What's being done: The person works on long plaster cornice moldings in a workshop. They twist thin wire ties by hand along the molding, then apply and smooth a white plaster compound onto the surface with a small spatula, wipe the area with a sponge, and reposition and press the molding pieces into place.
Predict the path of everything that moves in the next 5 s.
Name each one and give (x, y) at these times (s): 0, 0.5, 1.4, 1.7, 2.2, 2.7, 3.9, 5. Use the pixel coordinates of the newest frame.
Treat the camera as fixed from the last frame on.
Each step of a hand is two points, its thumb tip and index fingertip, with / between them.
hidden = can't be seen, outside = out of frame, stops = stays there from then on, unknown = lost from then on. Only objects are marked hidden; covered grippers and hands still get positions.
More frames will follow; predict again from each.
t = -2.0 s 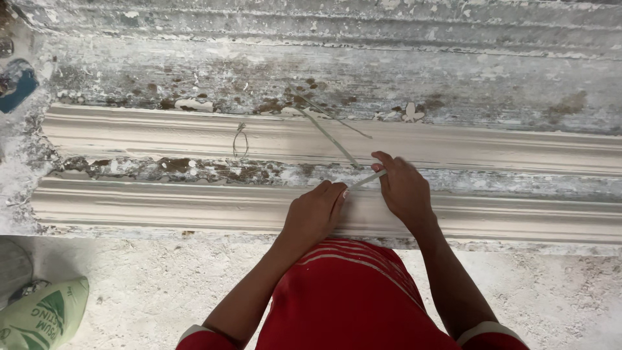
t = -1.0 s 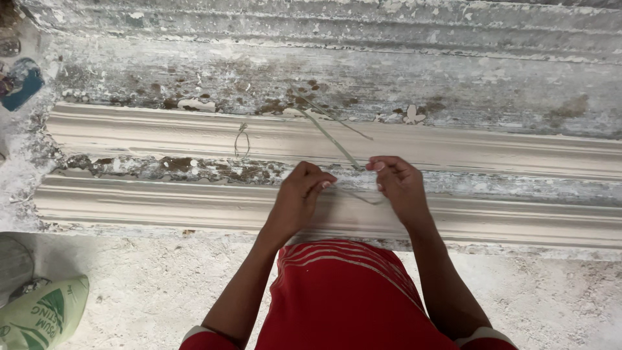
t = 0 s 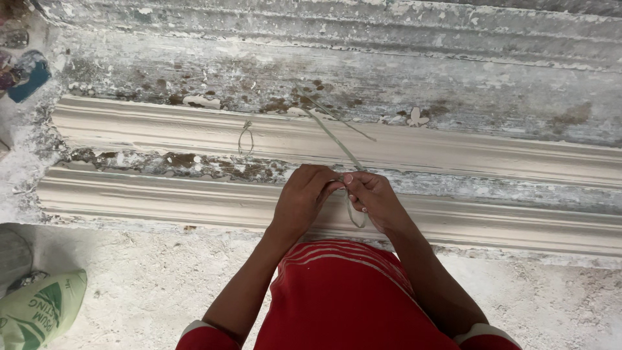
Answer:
pale green tie strip: (354, 214) (360, 214) (375, 154) (365, 157) (367, 208) (338, 205) (245, 168) (235, 169)
left hand: (341, 185)/(337, 176) (330, 195)/(337, 187) (349, 184)/(348, 180) (348, 197)/(353, 187) (360, 222)/(361, 221) (321, 194)/(325, 199) (229, 176)/(233, 169) (237, 173)/(239, 167)
right hand: (348, 178)/(339, 183) (351, 193)/(338, 189) (359, 164)/(346, 161) (357, 174)/(349, 172) (366, 219)/(357, 219) (330, 193)/(333, 193) (254, 162)/(248, 160) (240, 159)/(244, 159)

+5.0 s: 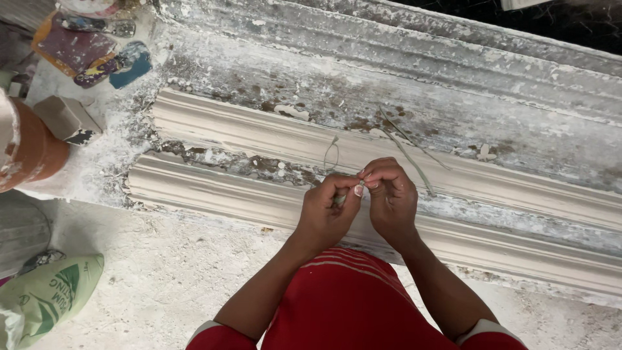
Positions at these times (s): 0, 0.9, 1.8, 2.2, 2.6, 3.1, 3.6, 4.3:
pale green tie strip: (358, 187) (364, 194) (373, 197) (345, 185) (365, 191) (352, 186) (344, 188) (341, 188)
left hand: (361, 190)/(360, 185) (351, 190)/(346, 209) (360, 211)/(369, 208) (314, 168)/(322, 164) (340, 189)/(351, 196) (344, 187)/(349, 180) (334, 180)/(343, 179) (336, 178)/(337, 172)
right hand: (364, 179)/(367, 179) (377, 185)/(379, 195) (383, 180)/(379, 184) (365, 197)/(371, 200) (383, 183)/(381, 187) (368, 191)/(369, 194) (361, 200)/(367, 198) (354, 203)/(361, 202)

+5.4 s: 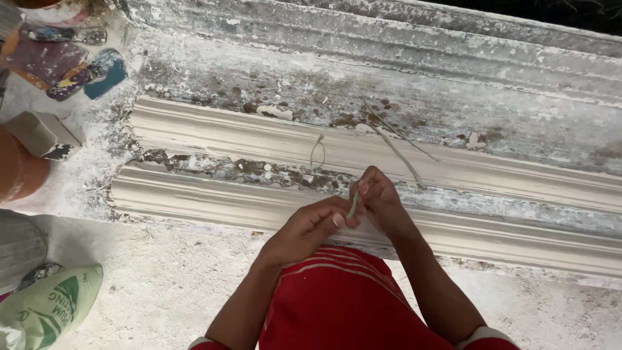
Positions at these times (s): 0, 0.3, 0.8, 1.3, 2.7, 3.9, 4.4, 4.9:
pale green tie strip: (354, 203) (344, 196) (352, 195) (340, 195) (336, 198) (328, 147) stops
pale green tie strip: (399, 155) (399, 155) (399, 155) (399, 155) (399, 155) (347, 184) (351, 208) (386, 191)
left hand: (340, 219)/(350, 221) (334, 205)/(329, 206) (331, 206)/(342, 205) (336, 194)/(329, 198) (326, 174)/(321, 173) (336, 169)/(345, 165) (326, 169)/(335, 177) (379, 197)/(384, 210)
right hand: (368, 184)/(365, 189) (365, 185)/(367, 186) (369, 181)/(369, 187) (352, 192)/(359, 191) (346, 208)/(351, 206) (364, 190)/(363, 191) (373, 191)/(362, 199) (396, 181)/(373, 185)

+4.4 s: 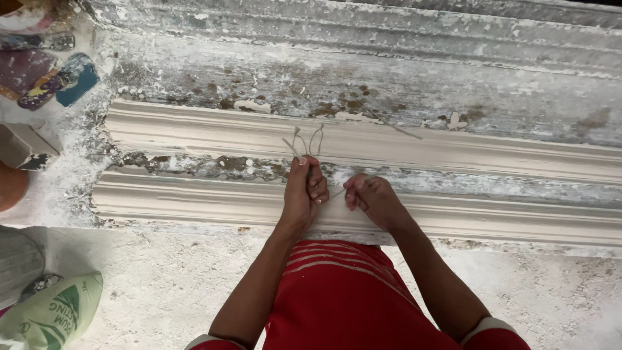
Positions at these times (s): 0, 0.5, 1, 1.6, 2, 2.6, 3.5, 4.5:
pale green tie strip: (330, 196) (363, 176) (310, 196) (243, 235) (256, 224) (260, 184) (306, 190) (319, 209)
left hand: (305, 160)/(314, 167) (358, 184)/(365, 196) (313, 199)/(306, 182) (245, 228)/(234, 207) (252, 229)/(256, 211) (260, 187)/(264, 183) (322, 221)/(318, 214) (311, 190)/(317, 191)
right hand: (356, 178)/(345, 187) (374, 166)/(353, 173) (325, 176)/(318, 189) (266, 198)/(273, 211) (274, 194)/(281, 202) (282, 167)/(269, 163) (323, 170)/(315, 174) (319, 188)/(320, 183)

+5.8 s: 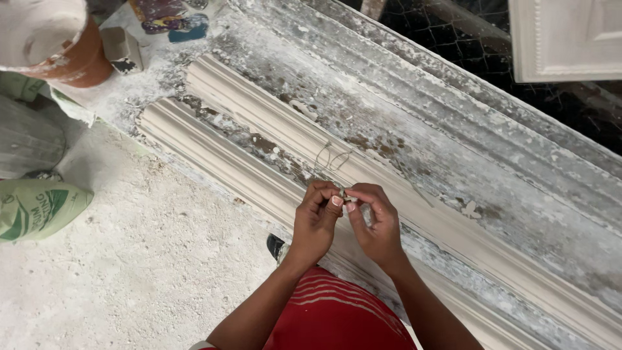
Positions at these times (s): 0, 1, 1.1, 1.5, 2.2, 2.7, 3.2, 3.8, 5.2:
pale green tie strip: (345, 196) (372, 207) (376, 203) (382, 225) (375, 220) (380, 208) (361, 220) (366, 226) (373, 223)
left hand: (340, 198)/(345, 198) (362, 214)/(364, 207) (361, 214)/(365, 209) (365, 222)/(358, 233) (364, 232)/(377, 232) (351, 209)/(361, 215) (352, 208)/(349, 212) (357, 240)/(353, 242) (360, 236)/(363, 240)
right hand: (349, 207)/(348, 195) (386, 202)/(383, 198) (367, 213)/(367, 204) (396, 226)/(392, 237) (387, 210)/(380, 210) (383, 215)/(385, 215) (367, 228)/(372, 228) (379, 219)/(379, 220) (382, 214)/(380, 214)

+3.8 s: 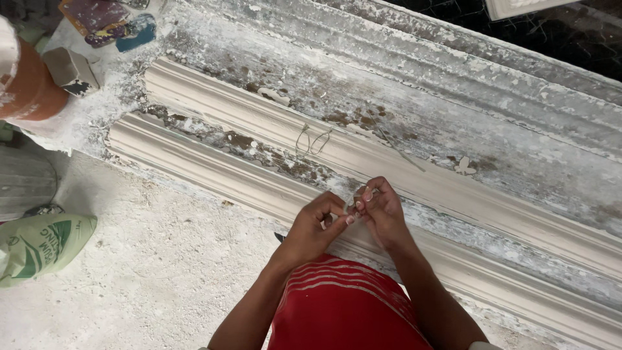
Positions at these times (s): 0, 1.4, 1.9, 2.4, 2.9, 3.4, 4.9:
pale green tie strip: (352, 207) (357, 203) (317, 196) (333, 185) (304, 139) (311, 138) (311, 138)
thin green tie strip: (398, 152) (398, 152) (398, 152) (398, 152) (397, 153) (331, 202) (325, 166)
left hand: (348, 221)/(345, 224) (348, 217)/(353, 221) (314, 174)/(306, 171) (324, 184)/(330, 184) (302, 158)/(303, 147) (303, 165)/(315, 166) (323, 178)/(328, 182)
right hand: (368, 195)/(368, 196) (370, 189)/(368, 189) (337, 217)/(341, 215) (377, 179)/(375, 177) (411, 167)/(414, 167) (348, 219)/(349, 229) (332, 165)/(317, 172)

